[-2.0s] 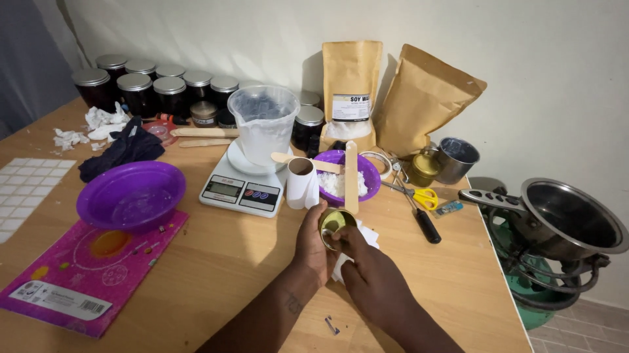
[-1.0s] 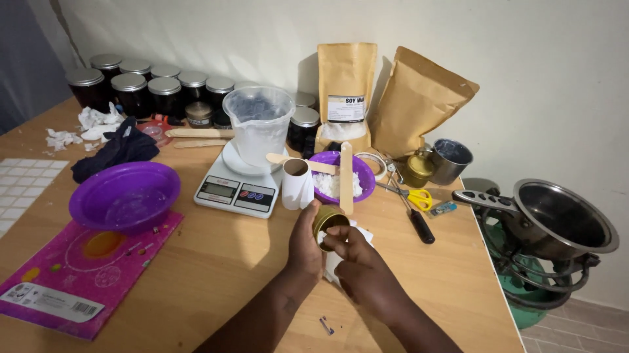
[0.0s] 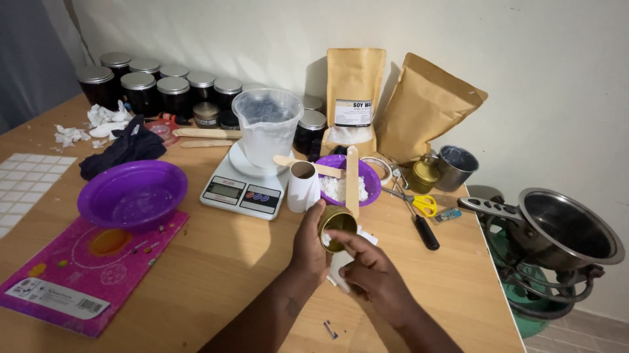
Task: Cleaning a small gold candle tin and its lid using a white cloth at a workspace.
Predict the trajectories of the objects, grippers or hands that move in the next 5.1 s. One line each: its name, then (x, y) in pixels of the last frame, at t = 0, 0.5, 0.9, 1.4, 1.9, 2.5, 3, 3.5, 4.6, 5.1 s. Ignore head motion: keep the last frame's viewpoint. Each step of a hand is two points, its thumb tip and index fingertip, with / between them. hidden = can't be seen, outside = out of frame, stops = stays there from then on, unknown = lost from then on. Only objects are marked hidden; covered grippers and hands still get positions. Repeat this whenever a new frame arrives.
small gold candle tin: (338, 227) (340, 229) (337, 227) (334, 223) (336, 239) (328, 237) (297, 213) (258, 187) (181, 140) (186, 143)
small white tissue wad: (326, 238) (343, 242) (392, 206) (387, 207) (363, 212) (340, 209) (262, 180) (169, 144) hidden hidden
left hand: (321, 202)/(330, 208) (331, 201)/(346, 213) (332, 204)/(359, 218) (319, 201)/(335, 206) (325, 208)/(346, 217) (308, 211)/(337, 214) (270, 193)/(301, 189) (164, 151)/(164, 164) (89, 139)/(93, 140) (72, 107)/(62, 92)
right hand: (344, 272)/(325, 234) (357, 250)/(346, 250) (397, 214)/(403, 217) (392, 213)/(394, 210) (368, 219)/(367, 216) (353, 233)/(357, 216) (284, 238)/(310, 188) (244, 202)/(279, 156) (166, 151)/(206, 114) (169, 154)/(209, 118)

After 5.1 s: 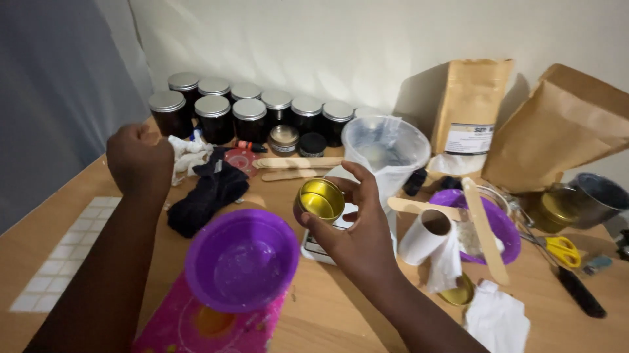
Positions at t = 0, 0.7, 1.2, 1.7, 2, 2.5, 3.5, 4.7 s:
small gold candle tin: (319, 201) outside outside outside outside outside hidden outside
left hand: (161, 146)/(150, 129) (484, 231)/(486, 235) (566, 255)/(598, 282) (622, 265)/outside outside outside outside (592, 315)/(572, 316)
right hand: (305, 218)/(342, 166) (575, 279)/(614, 220) outside outside outside outside outside (622, 267)/(615, 270)

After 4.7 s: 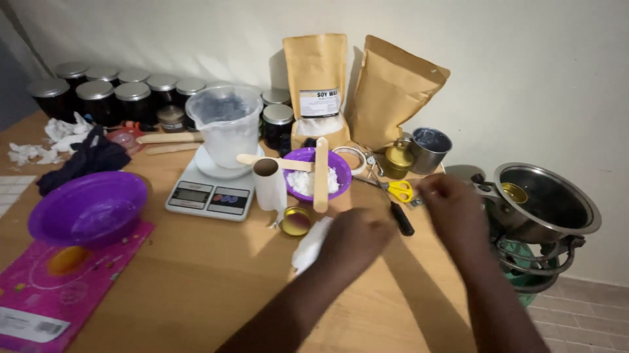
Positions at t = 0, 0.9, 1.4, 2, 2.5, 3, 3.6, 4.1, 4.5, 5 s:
folded white tissue: (311, 247) (370, 226) (389, 210) (369, 230) (369, 224) (356, 238) (355, 238) (379, 226) (373, 223) (386, 228)
left hand: (391, 226)/(386, 231) (361, 225)/(363, 220) (364, 230)/(364, 219) (357, 221)/(370, 221) (352, 217)/(361, 217) (360, 234)/(373, 215) (366, 234)/(366, 219) (366, 228)/(356, 222) (366, 233)/(360, 225) (365, 234)/(352, 215)
right hand: (414, 188)/(416, 193) (369, 230)/(365, 225) (391, 226)/(396, 227) (384, 229)/(378, 226) (402, 225)/(400, 222) (371, 237)/(372, 230) (375, 228)/(372, 227) (403, 213)/(412, 206) (383, 226)/(384, 217) (416, 225)/(414, 212)

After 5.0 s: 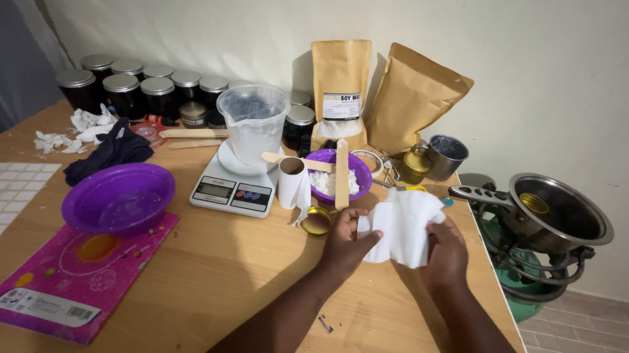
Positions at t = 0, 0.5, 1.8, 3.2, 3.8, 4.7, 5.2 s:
folded white tissue: (401, 228) (396, 233) (419, 232) (450, 216) (389, 281) (448, 219) (379, 221)
white tissue sheet: hidden hidden hidden (392, 254) (368, 217) (200, 180) (200, 180)
left hand: (380, 233)/(367, 215) (368, 235)/(377, 225) (390, 239)/(389, 243) (393, 253)/(388, 232) (366, 212)/(358, 214) (252, 170)/(230, 148) (281, 179)/(283, 168)
right hand: (429, 227)/(427, 214) (429, 218)/(441, 217) (463, 212)/(457, 211) (471, 211)/(468, 209) (425, 216)/(406, 219) (454, 214)/(460, 214) (369, 241)/(359, 221)

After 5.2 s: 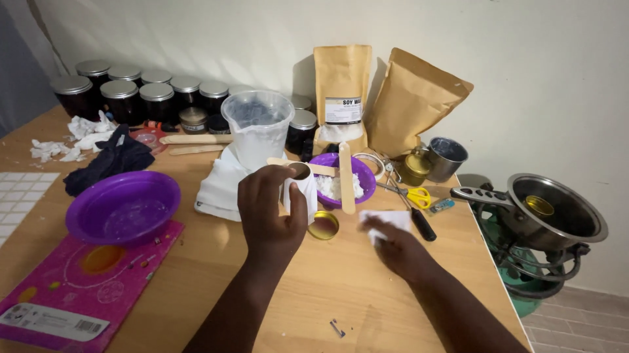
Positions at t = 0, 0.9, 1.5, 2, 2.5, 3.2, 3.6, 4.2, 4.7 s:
folded white tissue: (385, 225) (357, 279) (346, 244) (383, 291) (241, 251) (399, 253) (393, 247) (392, 240) (374, 246)
left hand: (293, 186)/(296, 175) (267, 179)/(270, 176) (252, 170)/(258, 171) (219, 165)/(230, 164) (199, 162)/(215, 161) (393, 246)/(376, 235) (385, 246)/(376, 247) (375, 230)/(379, 228) (364, 223)/(368, 221)
right hand: (376, 244)/(366, 224) (338, 275)/(325, 272) (352, 217)/(351, 213) (383, 312)/(379, 290) (250, 243)/(245, 221) (399, 232)/(390, 227) (410, 222)/(410, 230) (416, 239)/(415, 233) (371, 261)/(370, 226)

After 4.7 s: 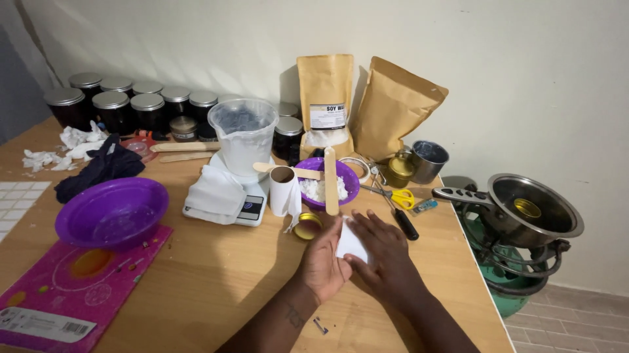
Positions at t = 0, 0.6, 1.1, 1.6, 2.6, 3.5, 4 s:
folded white tissue: (351, 242) (402, 225) (370, 242) (357, 249) (373, 256) (374, 251) (358, 235)
left hand: (342, 221)/(346, 219) (305, 210)/(378, 221) (362, 238)/(382, 244) (345, 230)/(346, 221) (376, 255)/(384, 247) (380, 249)/(387, 245) (363, 241)/(354, 215)
right hand: (347, 256)/(347, 224) (414, 218)/(400, 223) (382, 226)/(376, 253) (398, 235)/(373, 209) (406, 242)/(374, 205) (394, 242)/(362, 284) (381, 232)/(387, 209)

